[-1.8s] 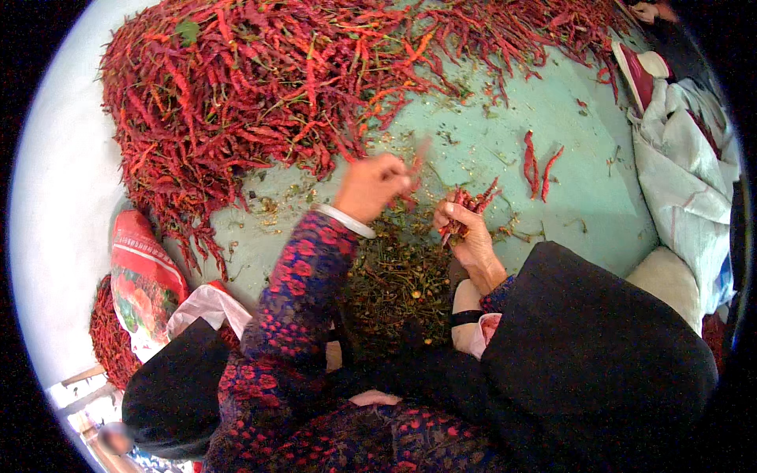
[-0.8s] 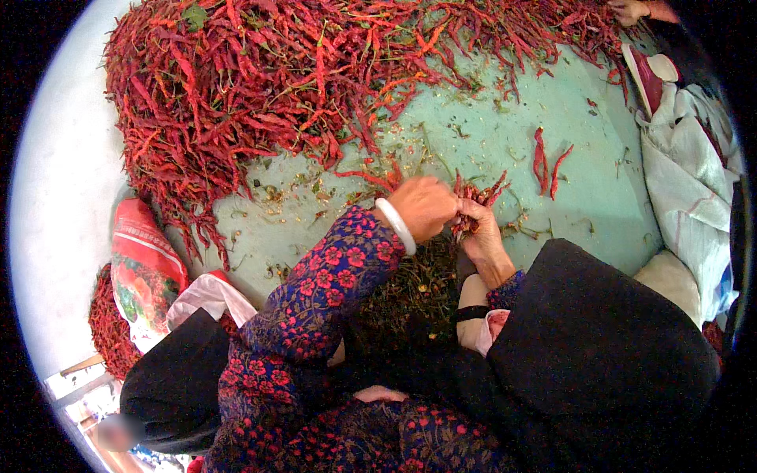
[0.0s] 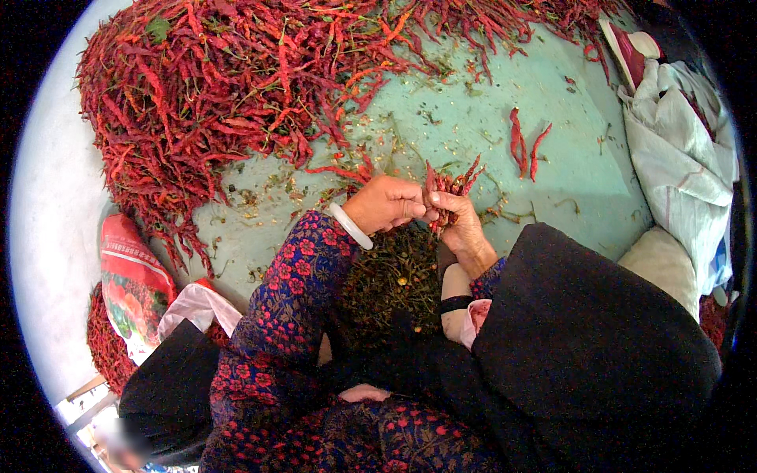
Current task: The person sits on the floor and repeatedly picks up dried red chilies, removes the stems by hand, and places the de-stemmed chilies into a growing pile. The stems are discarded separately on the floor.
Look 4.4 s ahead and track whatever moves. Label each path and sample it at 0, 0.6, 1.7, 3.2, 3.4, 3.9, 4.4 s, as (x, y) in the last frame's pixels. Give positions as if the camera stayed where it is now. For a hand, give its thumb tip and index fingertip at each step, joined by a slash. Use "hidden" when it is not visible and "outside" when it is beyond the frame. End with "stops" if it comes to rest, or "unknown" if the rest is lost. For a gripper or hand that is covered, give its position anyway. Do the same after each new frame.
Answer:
slender dark red chili: hidden (408, 221) (412, 185) (425, 209) (425, 216) (418, 223) (412, 226)
left hand: (424, 210)/(417, 218) (387, 206)/(391, 211) (396, 201)/(392, 208) (414, 192)/(406, 192) (408, 191)/(401, 194) (382, 213)/(387, 197) (367, 140)/(363, 130)
right hand: (433, 192)/(431, 191) (461, 186)/(439, 175) (441, 187)/(440, 184) (418, 207)/(421, 195) (418, 215)/(422, 200) (437, 192)/(430, 184) (436, 189)/(432, 191)

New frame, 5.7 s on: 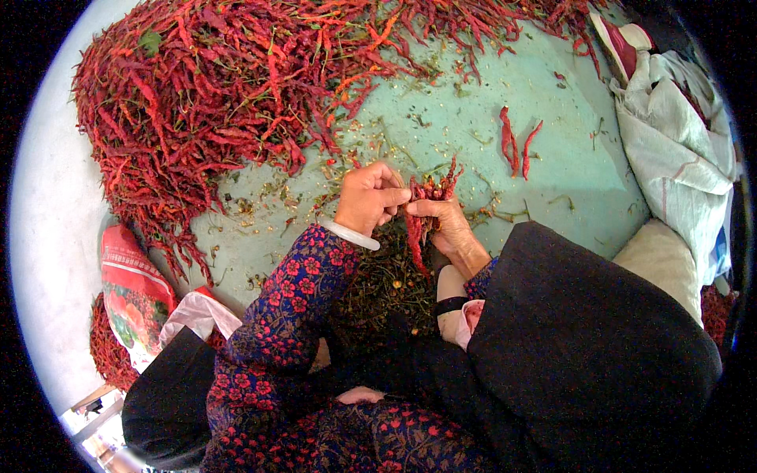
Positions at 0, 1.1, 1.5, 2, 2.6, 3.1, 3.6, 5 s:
bunch of dried red chilies: (434, 196) (437, 189) (438, 192) (442, 191) (439, 193) (434, 193) (435, 191) (452, 194)
long bright red chili: (415, 239) (410, 223) (393, 221) (523, 189) stops
small orange-red chili: (350, 179) (350, 179) (350, 179) (350, 179) (353, 177) (371, 187) (406, 194) hidden
left hand: (408, 192)/(400, 189) (375, 216)/(360, 211) (398, 193)/(394, 199) (354, 149)/(348, 157) (353, 170)/(350, 173) (372, 177)/(370, 179) (344, 165)/(342, 164) (397, 208)/(385, 198)
right hand: (410, 207)/(412, 188) (421, 189)/(417, 182) (422, 188)/(420, 183) (422, 188)/(417, 185) (419, 193)/(418, 186) (413, 194)/(413, 185) (415, 191)/(415, 181) (445, 181)/(440, 179)

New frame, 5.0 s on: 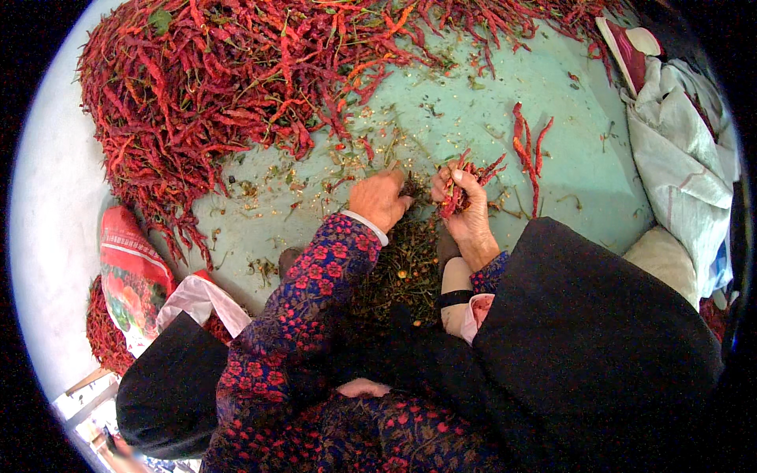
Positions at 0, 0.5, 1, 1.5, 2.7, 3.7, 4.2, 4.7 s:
bunch of dried red chilies: (464, 186) (464, 184) (446, 181) (445, 187) (430, 195) (443, 184) (447, 183) (439, 189)
small dark shriveled chili: (408, 189) (386, 166) (421, 175) (428, 184) hidden hidden hidden hidden
left hand: (407, 196)/(395, 186) (387, 177)/(385, 177) (412, 179)/(411, 167) (423, 197)/(413, 172) (416, 176)/(413, 166) (388, 154)/(392, 161) (370, 148)/(374, 152) (388, 147)/(385, 147)
right hand: (458, 172)/(452, 170) (452, 174)/(445, 171) (427, 178)/(430, 170) (429, 185)/(429, 176) (408, 201)/(412, 190) (426, 181)/(428, 174) (431, 180)/(421, 161) (424, 186)/(426, 174)

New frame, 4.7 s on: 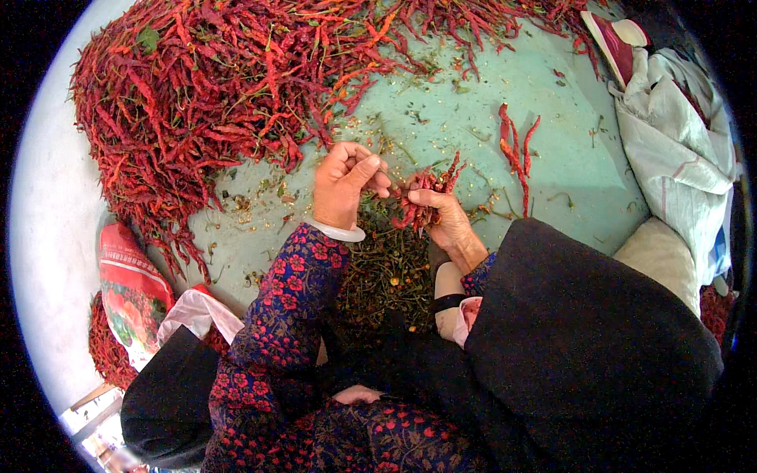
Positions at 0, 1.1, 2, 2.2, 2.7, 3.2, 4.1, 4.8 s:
left hand: (373, 157)/(371, 157) (392, 192)/(386, 193) (391, 190)/(384, 188) (393, 189)/(385, 189) (388, 161)/(379, 161) (385, 230)/(378, 213) (413, 188)/(409, 179) (362, 163)/(349, 163)
right hand: (412, 193)/(413, 182) (401, 208)/(405, 194) (402, 202)/(412, 191) (401, 204)/(410, 192) (411, 194)/(411, 176) (425, 189)/(421, 178) (418, 190)/(414, 183) (418, 187)/(415, 180)

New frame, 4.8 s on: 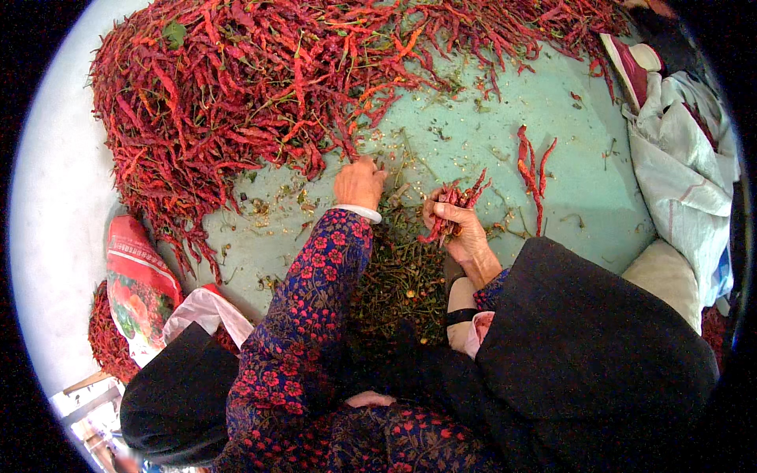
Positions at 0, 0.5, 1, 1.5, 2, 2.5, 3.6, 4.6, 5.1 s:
bunch of dried red chilies: (454, 207) (450, 202) (457, 202) (460, 209) (458, 200) (459, 103) (368, 166) (341, 154) (348, 165)
large wrinkled dark red chili: hidden hidden hidden hidden hidden (185, 24) (296, 137) (327, 165) (336, 198)
left hand: (383, 175)/(370, 175) (372, 186)/(367, 182) (436, 207)/(432, 203) (361, 150)/(342, 157) (313, 143)/(304, 152) (177, 73)/(172, 92) (275, 165)/(285, 157) (308, 167)/(310, 155) (318, 171)/(319, 157)
right hand: (438, 203)/(435, 195) (436, 199)/(436, 192) (441, 199)/(442, 191) (443, 204)/(438, 196) (460, 199)/(451, 190) (435, 97)/(430, 84) (350, 167)/(351, 166) (325, 177)/(329, 161) (333, 185)/(334, 171)

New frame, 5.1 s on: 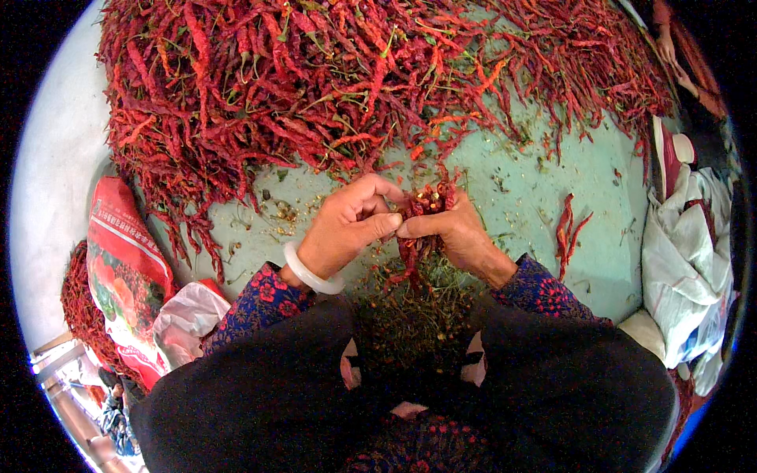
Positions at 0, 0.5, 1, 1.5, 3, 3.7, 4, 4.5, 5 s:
bunch of dried red chilies: (426, 214) (435, 233) (440, 216) (440, 223) (482, 241) (467, 235) (463, 236) (455, 224) (456, 224)
large wrinkled dark red chili: (410, 251) (419, 282) (418, 249) (423, 259) (448, 281) (433, 265) (432, 266) (428, 251) (428, 257)
left hand: (401, 220)/(398, 199) (415, 265)/(423, 246) (399, 229)/(396, 207) (398, 225)/(400, 209) (384, 218)/(390, 206) (397, 209)/(390, 197) (398, 208)/(391, 201) (411, 238)/(408, 228) (424, 241)/(418, 230)
right hand: (406, 233)/(407, 214) (405, 256)/(405, 237) (417, 231)/(422, 206) (416, 233)/(420, 220) (474, 240)/(465, 230) (452, 228)/(450, 219) (450, 225)/(446, 223) (436, 230)/(440, 213) (435, 228)/(437, 219)

